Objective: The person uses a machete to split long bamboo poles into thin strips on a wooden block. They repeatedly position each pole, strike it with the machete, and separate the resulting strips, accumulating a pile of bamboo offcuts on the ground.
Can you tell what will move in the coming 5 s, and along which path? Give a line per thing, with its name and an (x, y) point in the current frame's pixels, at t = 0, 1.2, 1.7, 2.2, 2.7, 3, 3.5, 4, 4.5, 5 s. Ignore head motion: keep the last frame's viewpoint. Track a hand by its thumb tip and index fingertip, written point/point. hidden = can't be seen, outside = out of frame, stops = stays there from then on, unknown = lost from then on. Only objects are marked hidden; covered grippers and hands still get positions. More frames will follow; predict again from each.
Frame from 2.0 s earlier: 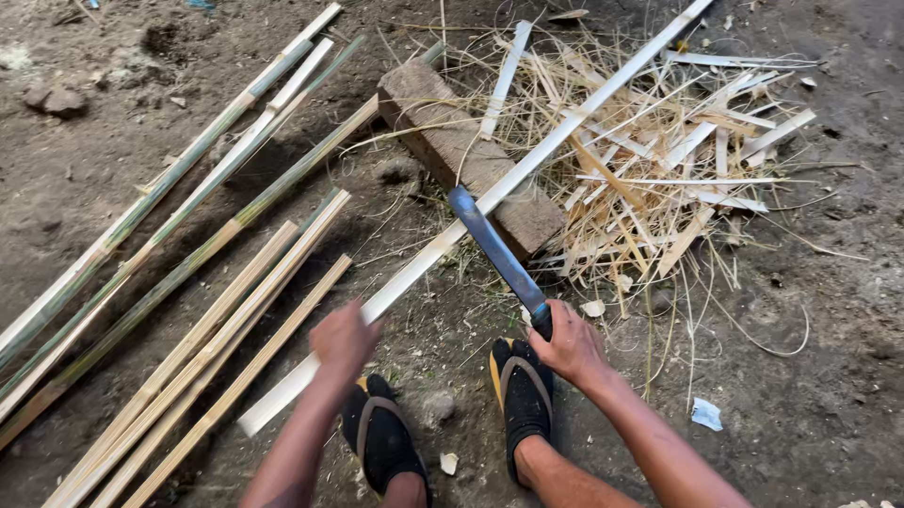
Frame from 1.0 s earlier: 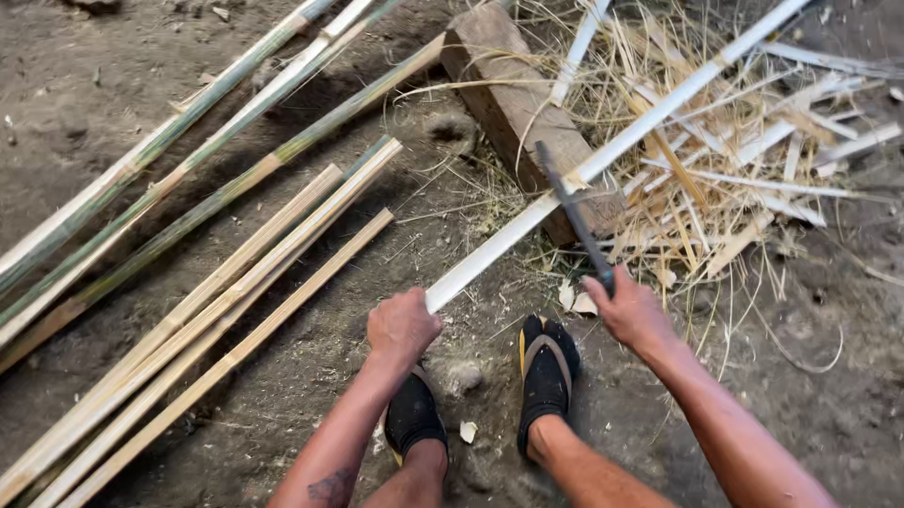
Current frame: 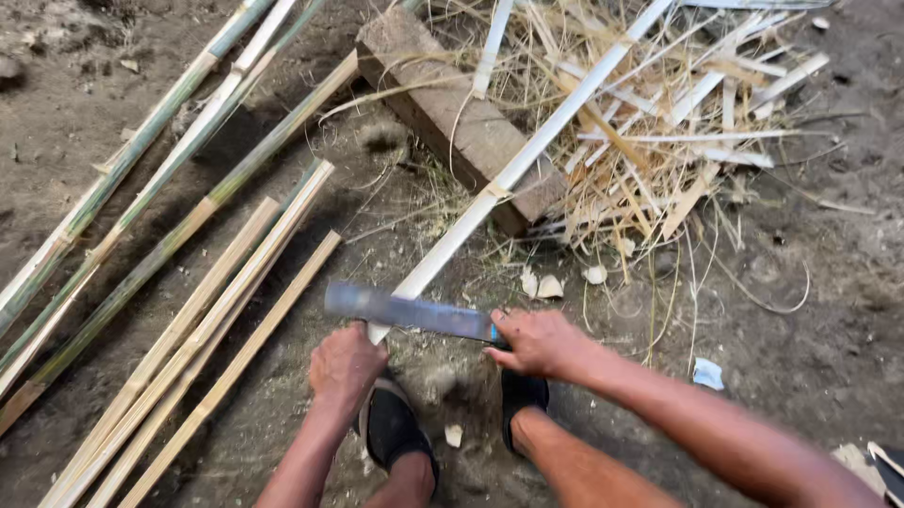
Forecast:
machete with dark handle: (431, 317) (540, 162) (517, 181) (496, 194) (500, 187) (487, 184) (524, 178) (532, 157) (556, 166) (512, 161)
long pale bamboo slat: (541, 140) (424, 248) (430, 250) (420, 247) (416, 246) (404, 250) (429, 246) (404, 251) (402, 255) (392, 247)
left hand: (371, 343)/(357, 339) (333, 356)/(313, 350) (349, 352)/(341, 348) (339, 365)/(325, 358) (328, 358)/(310, 362) (316, 376)/(303, 373) (372, 319)/(355, 298) (339, 340)/(310, 334) (323, 332)/(302, 325) (345, 309)/(332, 316)
right hand: (500, 315)/(514, 292) (565, 209)/(589, 202) (541, 234)/(563, 226) (528, 254)/(552, 253) (528, 252)/(554, 246) (524, 254)/(540, 241) (564, 253)/(583, 238) (570, 230)/(580, 209) (592, 236)/(601, 208) (566, 246)/(568, 232)

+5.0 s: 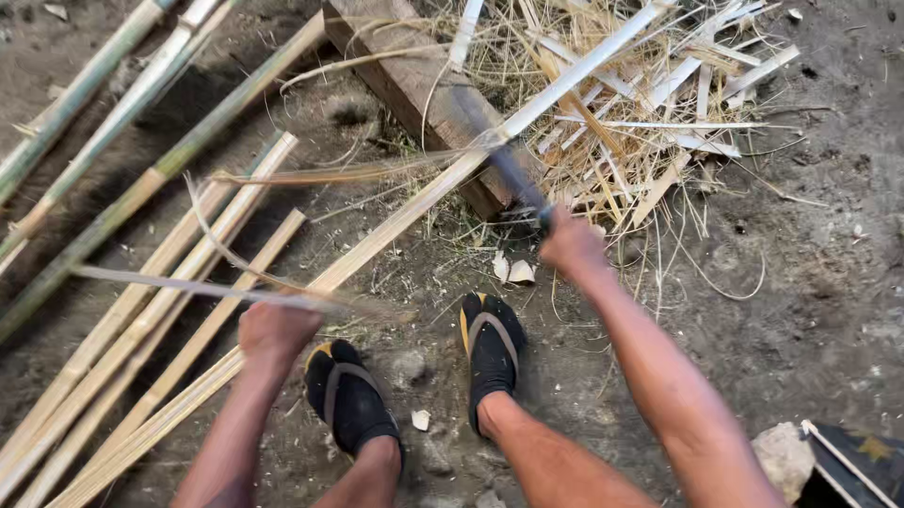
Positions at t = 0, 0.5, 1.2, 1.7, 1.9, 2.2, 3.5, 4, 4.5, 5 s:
machete with dark handle: (504, 159) (526, 165) (506, 199) (522, 162) (498, 184) (539, 172) (435, 295) (465, 257) (423, 312) (453, 245)
long pale bamboo slat: (379, 240) (388, 248) (411, 250) (387, 246) (386, 254) (408, 250) (411, 262) (405, 280) (407, 283) (384, 283)
left hand: (328, 301)/(314, 308) (293, 345)/(286, 349) (340, 316)/(316, 327) (317, 340)/(295, 338) (370, 283)/(356, 279) (331, 325)/(319, 321) (355, 312)/(339, 323) (351, 330)/(336, 325) (335, 328)/(327, 336) (329, 327)/(322, 338)
right hand: (553, 248)/(556, 234) (573, 239)/(579, 216) (556, 267)/(558, 254) (567, 238)/(579, 218) (531, 273)/(540, 253) (574, 240)/(586, 218) (527, 314)/(510, 290) (540, 296)/(531, 272) (519, 304)/(490, 290) (521, 308)/(522, 270)

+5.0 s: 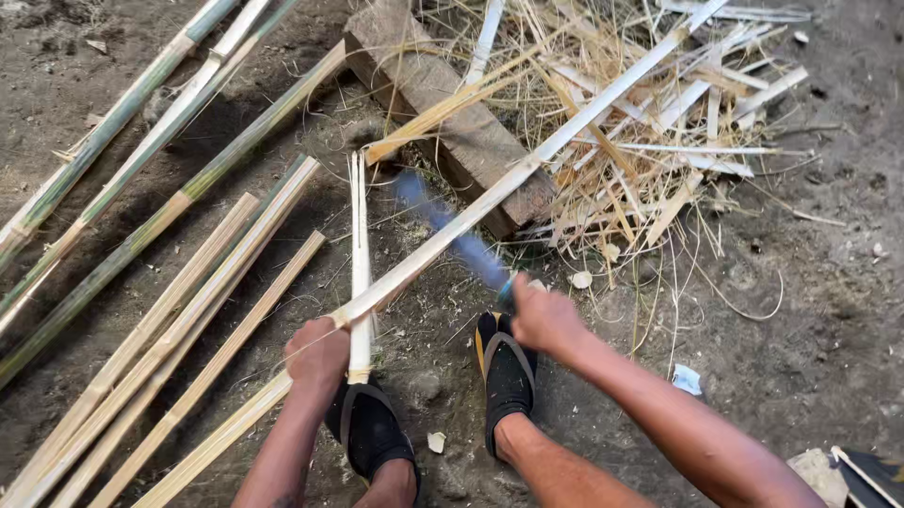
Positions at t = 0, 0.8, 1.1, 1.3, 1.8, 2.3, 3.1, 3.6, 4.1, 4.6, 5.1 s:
machete with dark handle: (463, 244) (452, 268) (525, 182) (450, 265) (451, 264) (474, 248) (483, 219) (476, 243) (525, 222) (627, 158) (591, 190)
long pale bamboo slat: (395, 279) (398, 268) (380, 273) (387, 272) (367, 283) (360, 293) (483, 254) stops
bent, frayed bamboo peeling: hidden hidden hidden hidden hidden (412, 247) (411, 247) (402, 279) (400, 306) (396, 312) (416, 205)
left hand: (339, 323)/(333, 334) (393, 284)/(368, 284) (328, 313)/(321, 316) (374, 283)/(368, 281) (362, 293)/(356, 292) (325, 333)/(318, 333) (369, 223)/(367, 225) (369, 241)/(354, 262) (362, 259)/(362, 277) (351, 267)/(345, 285) (412, 126)/(408, 130)
right hand: (531, 308)/(532, 270) (504, 298)/(524, 265) (546, 248)/(567, 250) (505, 302)/(527, 273) (506, 293)/(527, 271) (529, 290)/(546, 278) (500, 291)/(523, 285) (505, 305)/(527, 280) (548, 288)/(568, 272) (609, 220)/(621, 232) (578, 265)/(579, 286)

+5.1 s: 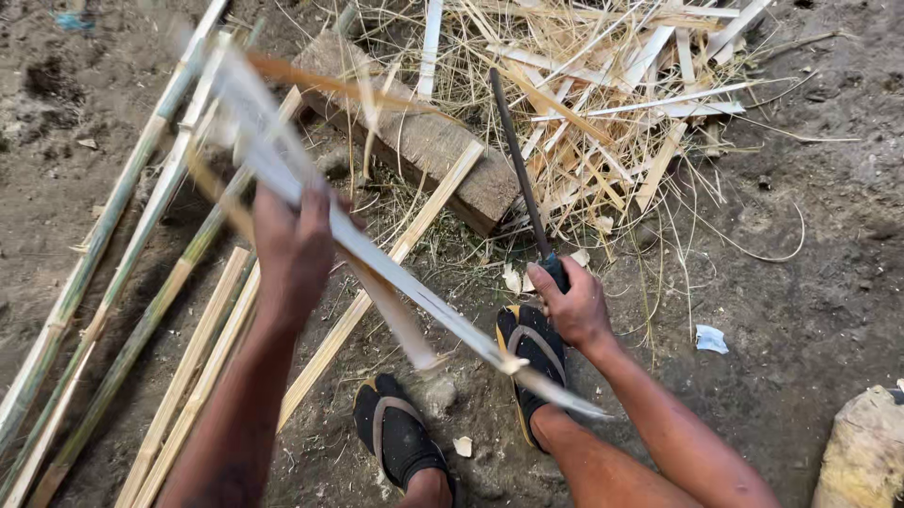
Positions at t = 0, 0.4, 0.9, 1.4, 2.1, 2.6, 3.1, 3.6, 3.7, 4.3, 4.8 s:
machete with dark handle: (527, 190) (553, 239) (556, 250) (626, 143) (537, 208) (511, 190) (467, 210) (457, 217) (458, 213) (399, 305) (422, 234)
long pale bamboo slat: (346, 325) (346, 325) (358, 284) (331, 320) (420, 235) (401, 232) (364, 247) (425, 204) (427, 196) (422, 209) (424, 201)
bent, frayed bamboo peeling: (360, 251) (506, 77) (512, 82) (584, 72) (584, 88) stops
left hand: (319, 185)/(321, 188) (498, 185)/(439, 162) (463, 209)/(448, 172) (335, 351)/(302, 328) (405, 293)/(371, 232) (391, 256)/(388, 229) (293, 332)/(308, 308) (339, 370)/(309, 370) (340, 376)/(319, 385) (336, 357)/(335, 366) (339, 362)/(334, 368)
right hand: (532, 268)/(544, 285) (544, 272)/(541, 286) (541, 292)/(547, 294) (617, 161)/(627, 164) (527, 257)/(533, 261) (508, 269)/(514, 265) (493, 288)/(506, 264) (508, 277)/(522, 247) (508, 270)/(524, 241) (448, 334)/(474, 313) (465, 297)/(490, 281)

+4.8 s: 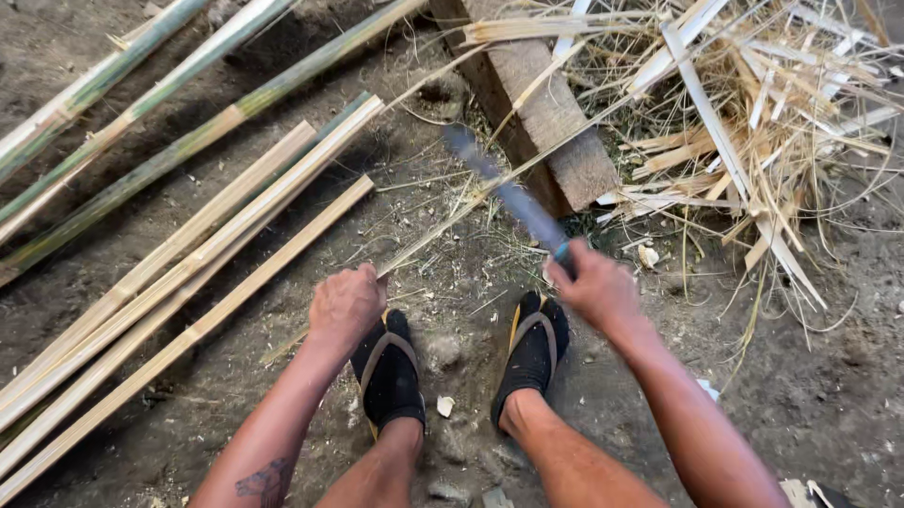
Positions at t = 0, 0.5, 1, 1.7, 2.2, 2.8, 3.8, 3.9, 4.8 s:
machete with dark handle: (517, 203) (480, 246) (430, 282) (537, 187) (634, 116) (629, 120) (402, 278) (420, 239) (458, 228)
long pale bamboo slat: (520, 171) (513, 183) (479, 205) (465, 207) (460, 206) (467, 198) (475, 176) (475, 170) (483, 165)
left hand: (380, 287)/(369, 290) (397, 276)/(385, 281) (369, 290)/(347, 300) (355, 302)/(334, 310) (334, 312)/(307, 331) (335, 310)/(310, 310) (350, 288)/(339, 298) (355, 284)/(339, 293) (326, 301)/(311, 305)
right hand: (534, 281)/(559, 276) (545, 281)/(563, 266) (492, 328)/(516, 309) (572, 258)/(596, 253) (639, 176)/(661, 196) (625, 180)/(651, 188) (458, 319)/(483, 302) (459, 314)/(486, 299) (512, 277)/(529, 266)

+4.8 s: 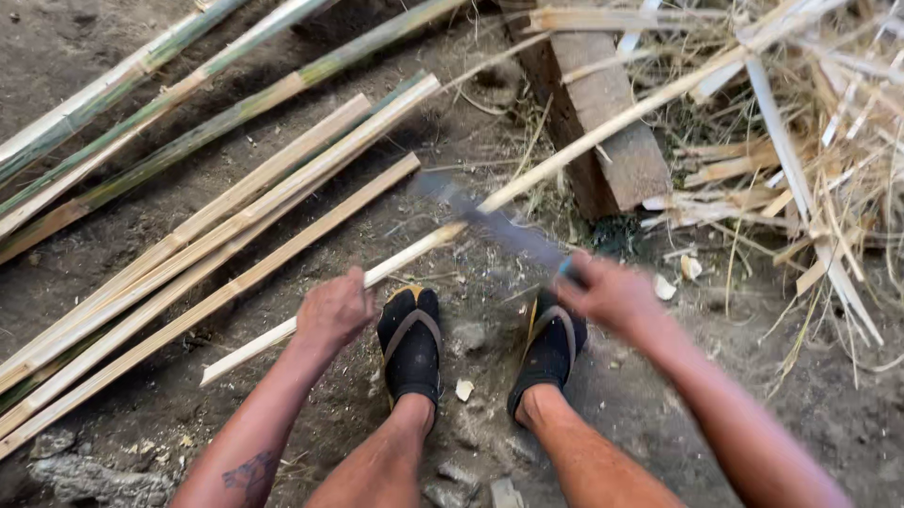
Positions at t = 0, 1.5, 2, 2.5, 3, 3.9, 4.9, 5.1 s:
machete with dark handle: (506, 233) (541, 180) (641, 138) (639, 155) (532, 228) (508, 229) (595, 181) (481, 251)
long pale bamboo slat: (540, 172) (496, 180) (487, 191) (486, 197) (509, 204) (466, 228) (444, 237) (450, 236)
left hand: (369, 290)/(354, 292) (342, 287)/(333, 287) (319, 302)/(312, 306) (303, 308)/(289, 306) (477, 234)/(471, 222) (425, 254)/(416, 256) (389, 282)/(374, 292) (420, 264)/(408, 270)
right hand: (555, 289)/(573, 280) (568, 247)/(599, 244) (647, 204)/(675, 215) (636, 222)/(668, 225) (563, 286)/(583, 272) (533, 298)/(558, 291) (604, 249)/(631, 253) (527, 305)/(552, 293)

